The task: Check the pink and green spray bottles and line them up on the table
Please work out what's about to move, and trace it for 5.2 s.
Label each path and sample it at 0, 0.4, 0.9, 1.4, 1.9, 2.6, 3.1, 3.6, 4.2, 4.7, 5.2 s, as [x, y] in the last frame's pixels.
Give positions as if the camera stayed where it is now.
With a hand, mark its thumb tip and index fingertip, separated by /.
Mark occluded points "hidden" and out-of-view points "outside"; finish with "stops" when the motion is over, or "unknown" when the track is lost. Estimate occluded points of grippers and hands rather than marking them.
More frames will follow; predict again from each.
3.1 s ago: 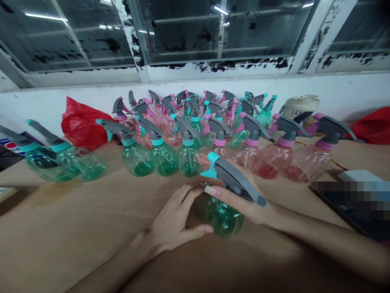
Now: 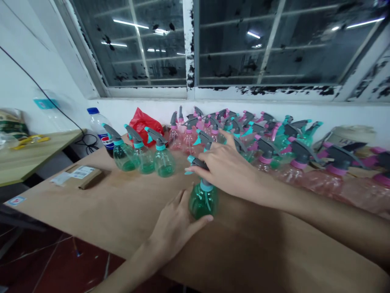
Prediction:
green spray bottle: [204, 199] [244, 212] [272, 224] [269, 212] [272, 217] [271, 213] [270, 215] [269, 212] [269, 212] [271, 213] [270, 209]
left hand: [209, 214]/[196, 189] [258, 231]/[241, 204] [283, 249]/[268, 200] [242, 203]/[254, 194] [240, 204]/[249, 197] [244, 208]/[247, 195] stops
right hand: [188, 167]/[202, 173] [275, 216]/[263, 171] [277, 193]/[265, 181] [271, 187]/[262, 179] [272, 190]/[268, 188] [270, 191]/[257, 170] [269, 190]/[269, 189] [269, 188]/[261, 175] [269, 188]/[258, 174] [270, 184]/[272, 189] [272, 184]/[264, 172]

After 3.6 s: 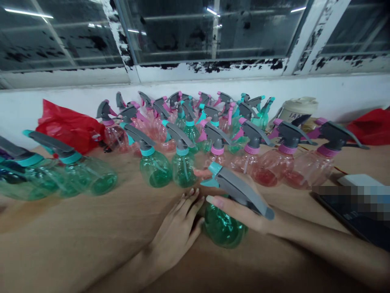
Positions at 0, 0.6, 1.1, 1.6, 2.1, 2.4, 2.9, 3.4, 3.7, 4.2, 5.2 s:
green spray bottle: [225, 219] [225, 219] [228, 219] [227, 216] [225, 217] [226, 218] [226, 216] [226, 216] [227, 216] [228, 217] [147, 260]
left hand: [200, 218]/[204, 198] [201, 219]/[205, 198] [200, 219]/[204, 199] [200, 218]/[204, 199] [200, 217]/[204, 196] [201, 218]/[203, 195] [200, 217]/[203, 195] [200, 217]/[203, 196] [200, 217]/[202, 198] [196, 208]/[202, 199] [148, 280]/[146, 228]
right hand: [211, 203]/[202, 185] [211, 202]/[197, 185] [210, 199]/[215, 202] [213, 198]/[205, 180] [211, 199]/[203, 180] [214, 195]/[215, 198] [212, 198]/[207, 176] [211, 197]/[203, 175] [213, 195]/[209, 193] [213, 198]/[203, 180] [86, 257]/[93, 221]

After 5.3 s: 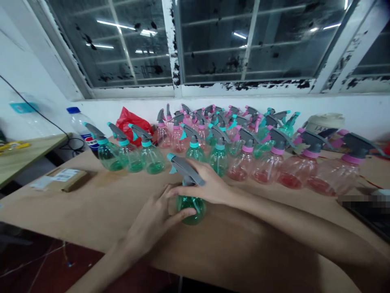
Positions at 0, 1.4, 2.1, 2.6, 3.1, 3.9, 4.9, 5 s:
green spray bottle: [191, 203] [172, 159] stops
green spray bottle: [194, 154] [193, 161] [220, 197] [253, 199] [259, 192] stops
left hand: [193, 209]/[187, 189] [172, 160]/[165, 147] [225, 213]/[214, 184] [264, 220]/[246, 185] [246, 226]/[240, 180] [246, 227]/[241, 184] [245, 222]/[240, 186] [245, 223]/[240, 185]
right hand: [172, 194]/[171, 165] [184, 136]/[191, 139] [217, 177]/[223, 173] [254, 183]/[243, 159] [251, 169]/[244, 160] [251, 168]/[248, 168] [250, 172]/[239, 156] [250, 173]/[239, 156]

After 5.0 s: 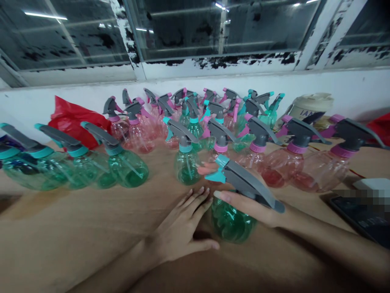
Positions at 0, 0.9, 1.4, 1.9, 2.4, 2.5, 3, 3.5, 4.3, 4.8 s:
left hand: [219, 251]/[215, 197] [219, 248]/[215, 199] [219, 246]/[213, 199] [219, 245]/[213, 199] [220, 243]/[213, 199] [220, 243]/[213, 199] [219, 243]/[212, 199] [219, 241]/[213, 200] [217, 236]/[213, 198] [219, 236]/[215, 198]
right hand: [217, 198]/[202, 171] [215, 192]/[209, 177] [216, 192]/[209, 168] [217, 190]/[209, 176] [216, 192]/[210, 169] [217, 191]/[212, 162] [216, 191]/[213, 171] [218, 187]/[215, 185] [218, 190]/[229, 193] [218, 193]/[221, 192]

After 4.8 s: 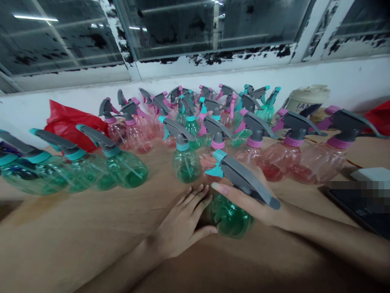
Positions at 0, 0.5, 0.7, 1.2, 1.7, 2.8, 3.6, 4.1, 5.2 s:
green spray bottle: [232, 211] [234, 212] [234, 213] [234, 214] [203, 233] [150, 183] [154, 166] stops
green spray bottle: [186, 162] [186, 162] [186, 162] [186, 162] [186, 162] [186, 162] [184, 164] [195, 194] [238, 214]
left hand: [219, 231]/[214, 194] [218, 231]/[213, 196] [217, 230]/[212, 194] [220, 243]/[213, 195] [207, 259]/[196, 194] [154, 188]/[141, 171] [155, 168]/[142, 155] [176, 215]/[166, 183] [262, 257]/[239, 190]
right hand: [215, 189]/[218, 188] [216, 189]/[214, 187] [215, 193]/[207, 174] [216, 193]/[205, 173] [177, 212]/[170, 186] [160, 126]/[169, 104] [161, 128]/[169, 124] [166, 159]/[178, 153] [233, 201]/[223, 182]

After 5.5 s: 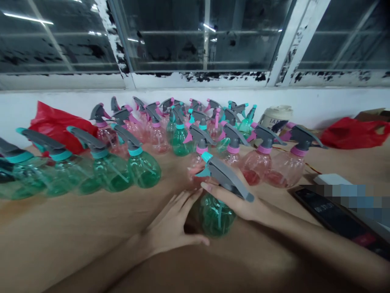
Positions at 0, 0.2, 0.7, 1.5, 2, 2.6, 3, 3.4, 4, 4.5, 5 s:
left hand: [208, 246]/[202, 189] [206, 246]/[201, 195] [207, 245]/[201, 196] [206, 238]/[203, 198] [205, 238]/[201, 200] [203, 236]/[199, 201] [202, 234]/[198, 202] stops
right hand: [204, 187]/[192, 173] [200, 185]/[189, 177] [199, 186]/[194, 179] [200, 184]/[191, 169] [204, 187]/[191, 170] [200, 181]/[204, 186] [199, 184]/[191, 172] [200, 184]/[195, 181] [198, 181]/[200, 183] [199, 182]/[196, 172] [200, 180]/[196, 174]

